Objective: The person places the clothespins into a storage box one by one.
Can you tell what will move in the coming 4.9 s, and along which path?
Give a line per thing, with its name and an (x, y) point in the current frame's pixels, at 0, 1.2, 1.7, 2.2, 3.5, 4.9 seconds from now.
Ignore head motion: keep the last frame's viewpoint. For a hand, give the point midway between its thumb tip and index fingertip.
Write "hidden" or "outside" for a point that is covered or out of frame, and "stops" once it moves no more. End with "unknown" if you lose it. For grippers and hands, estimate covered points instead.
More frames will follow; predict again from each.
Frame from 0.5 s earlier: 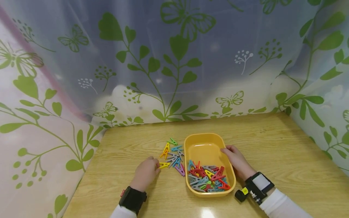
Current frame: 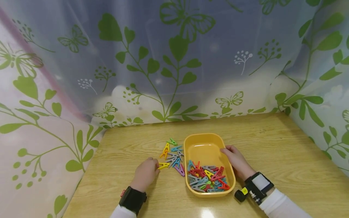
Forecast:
yellow clothespin: (164, 165) (167, 152) (189, 154) (204, 164) (206, 173) (206, 175)
left hand: (160, 167) (164, 156) (183, 157) (197, 165) (198, 170) (169, 163)

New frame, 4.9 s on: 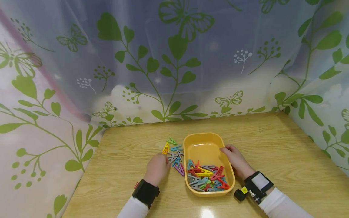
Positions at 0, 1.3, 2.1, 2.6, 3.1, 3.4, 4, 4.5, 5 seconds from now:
gray clothespin: (172, 159) (173, 152) (199, 160) (205, 169) stops
left hand: (169, 162) (168, 153) (193, 161) (199, 169) (199, 172) (199, 172) (194, 164) (173, 156) (172, 161)

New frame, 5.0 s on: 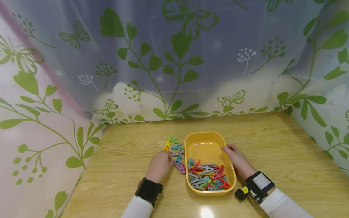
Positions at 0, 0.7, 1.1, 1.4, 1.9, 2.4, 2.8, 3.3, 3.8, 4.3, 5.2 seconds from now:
blue clothespin: (178, 160) (178, 159) (176, 156) (177, 150) (194, 159) (198, 165) (198, 166) (197, 169) (194, 168) stops
left hand: (173, 160) (173, 162) (171, 157) (173, 153) (187, 160) (192, 165) (191, 166) (192, 165) (177, 155) (176, 162) (174, 162)

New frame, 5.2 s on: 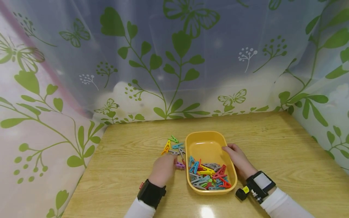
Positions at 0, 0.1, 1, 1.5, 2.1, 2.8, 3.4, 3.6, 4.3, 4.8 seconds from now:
purple clothespin: (179, 166) (179, 163) (198, 162) (206, 173) (205, 176) stops
left hand: (175, 162) (174, 160) (192, 161) (200, 170) (199, 173) (198, 171) (173, 151) (166, 150) (164, 152) (163, 151)

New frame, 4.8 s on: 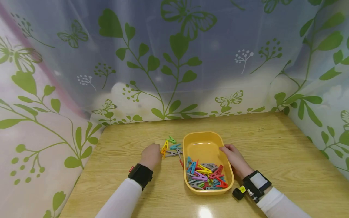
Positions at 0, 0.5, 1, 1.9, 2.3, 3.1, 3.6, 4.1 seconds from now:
orange clothespin: (164, 151) (163, 151) (162, 151) (191, 160) (197, 165) (200, 173) stops
left hand: (161, 152) (159, 152) (158, 151) (184, 159) (190, 164) (193, 170) stops

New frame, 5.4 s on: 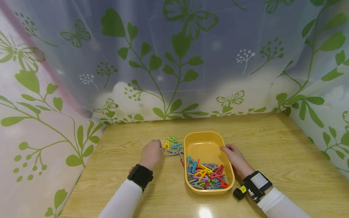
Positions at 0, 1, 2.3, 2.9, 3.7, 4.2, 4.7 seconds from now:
yellow clothespin: (166, 144) (166, 144) (174, 139) (190, 149) (201, 163) (202, 166) (203, 168)
left hand: (164, 148) (164, 149) (170, 142) (183, 152) (193, 164) (193, 165) (194, 168)

